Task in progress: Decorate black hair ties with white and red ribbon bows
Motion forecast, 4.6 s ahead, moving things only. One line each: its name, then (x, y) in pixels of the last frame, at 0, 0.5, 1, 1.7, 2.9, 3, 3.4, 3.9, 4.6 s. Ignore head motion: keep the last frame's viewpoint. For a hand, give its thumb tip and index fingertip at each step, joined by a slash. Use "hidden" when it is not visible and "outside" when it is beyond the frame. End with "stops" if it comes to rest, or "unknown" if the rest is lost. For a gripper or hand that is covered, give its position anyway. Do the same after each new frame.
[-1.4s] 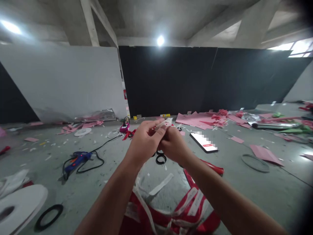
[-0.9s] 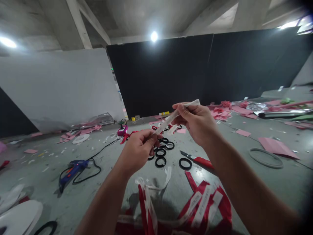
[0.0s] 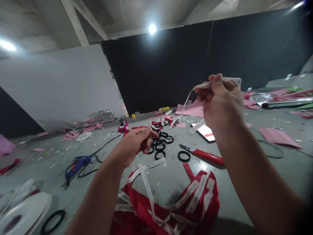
white printed ribbon strip: (201, 86) (166, 113) (172, 126) (171, 147) (150, 138) (149, 138) (153, 128) (147, 119) (147, 122)
left hand: (155, 128)/(158, 139) (151, 120)/(161, 124) (175, 137)/(174, 143) (177, 148)/(184, 137) (156, 121)/(156, 132) (156, 122)/(156, 132) (154, 125)/(156, 122) (149, 123)/(147, 109) (151, 128)/(149, 114)
right hand: (216, 74)/(211, 78) (173, 94)/(178, 105) (166, 109)/(157, 118) (166, 102)/(165, 120) (157, 130)/(151, 127) (155, 126)/(152, 126) (157, 120)/(156, 121) (151, 120)/(150, 120) (149, 123)/(147, 124)

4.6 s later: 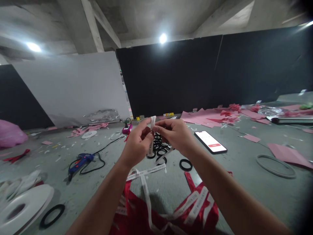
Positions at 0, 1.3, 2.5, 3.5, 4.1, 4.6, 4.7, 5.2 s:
white printed ribbon strip: (152, 127) (154, 122) (161, 136) (157, 128) (156, 127) (155, 125) (155, 126) (156, 128)
left hand: (155, 133)/(155, 119) (158, 128)/(159, 131) (163, 140)/(160, 146) (158, 131)/(157, 138) (157, 130)/(157, 131) (151, 129)/(152, 131) (152, 130)/(153, 131) (154, 132)/(155, 133)
right hand: (154, 128)/(152, 129) (154, 126)/(151, 127) (168, 135)/(152, 124) (156, 127)/(154, 132) (153, 128)/(151, 126) (159, 129)/(159, 132) (158, 129)/(157, 131) (153, 132)/(161, 138)

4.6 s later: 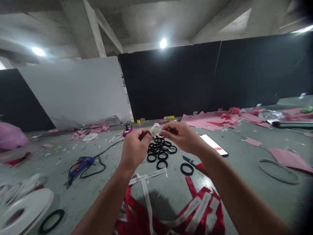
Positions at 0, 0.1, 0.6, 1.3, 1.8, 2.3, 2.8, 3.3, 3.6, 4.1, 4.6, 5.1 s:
white printed ribbon strip: (156, 129) (156, 130) (157, 132) (161, 127) (157, 135) (156, 136) (152, 129) (152, 129) (151, 130) (153, 130) (152, 131) (153, 134)
left hand: (152, 133)/(153, 135) (153, 134)/(154, 135) (155, 136)/(156, 137) (156, 137)/(158, 133) (156, 141)/(157, 140) (157, 143)/(157, 144) (147, 131)/(147, 132) (148, 131)/(147, 132) (145, 130)/(144, 131) (150, 128)/(151, 136) (148, 127)/(151, 134) (147, 128)/(151, 138)
right hand: (160, 133)/(160, 136) (159, 133)/(158, 136) (154, 137)/(162, 142) (159, 130)/(167, 140) (162, 136)/(167, 144) (164, 138)/(165, 145) (157, 129)/(160, 143) (156, 128)/(156, 126) (155, 127)/(155, 135) (156, 127)/(155, 135) (157, 127)/(157, 134) (161, 126)/(161, 134)

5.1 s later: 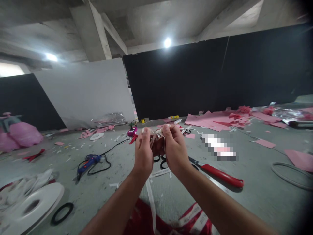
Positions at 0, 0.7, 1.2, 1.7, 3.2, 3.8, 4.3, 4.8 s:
white printed ribbon strip: (156, 133) (154, 130) (151, 133) (152, 131) (152, 128) (145, 129) (156, 132) (161, 125)
left hand: (150, 127)/(154, 137) (161, 130)/(159, 127) (159, 129)/(155, 129) (158, 128)/(160, 130) (152, 126)/(154, 125) (152, 125)/(148, 128) (160, 135)/(163, 133) (156, 130)/(158, 140)
right hand: (164, 125)/(164, 133) (162, 125)/(163, 129) (159, 127)/(163, 132) (158, 127)/(160, 132) (159, 127)/(158, 131) (155, 132)/(162, 125) (158, 128)/(155, 127) (161, 124)/(160, 127)

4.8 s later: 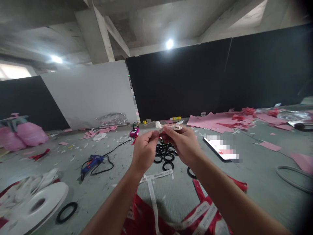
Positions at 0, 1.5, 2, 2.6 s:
white printed ribbon strip: (163, 127) (156, 130) (155, 136) (161, 137)
left hand: (159, 132)/(161, 142) (153, 127)/(156, 135) (162, 132)/(161, 142) (162, 131)/(160, 140)
right hand: (164, 126)/(163, 129) (162, 132)/(161, 125) (164, 140)/(163, 142) (165, 134)/(167, 140)

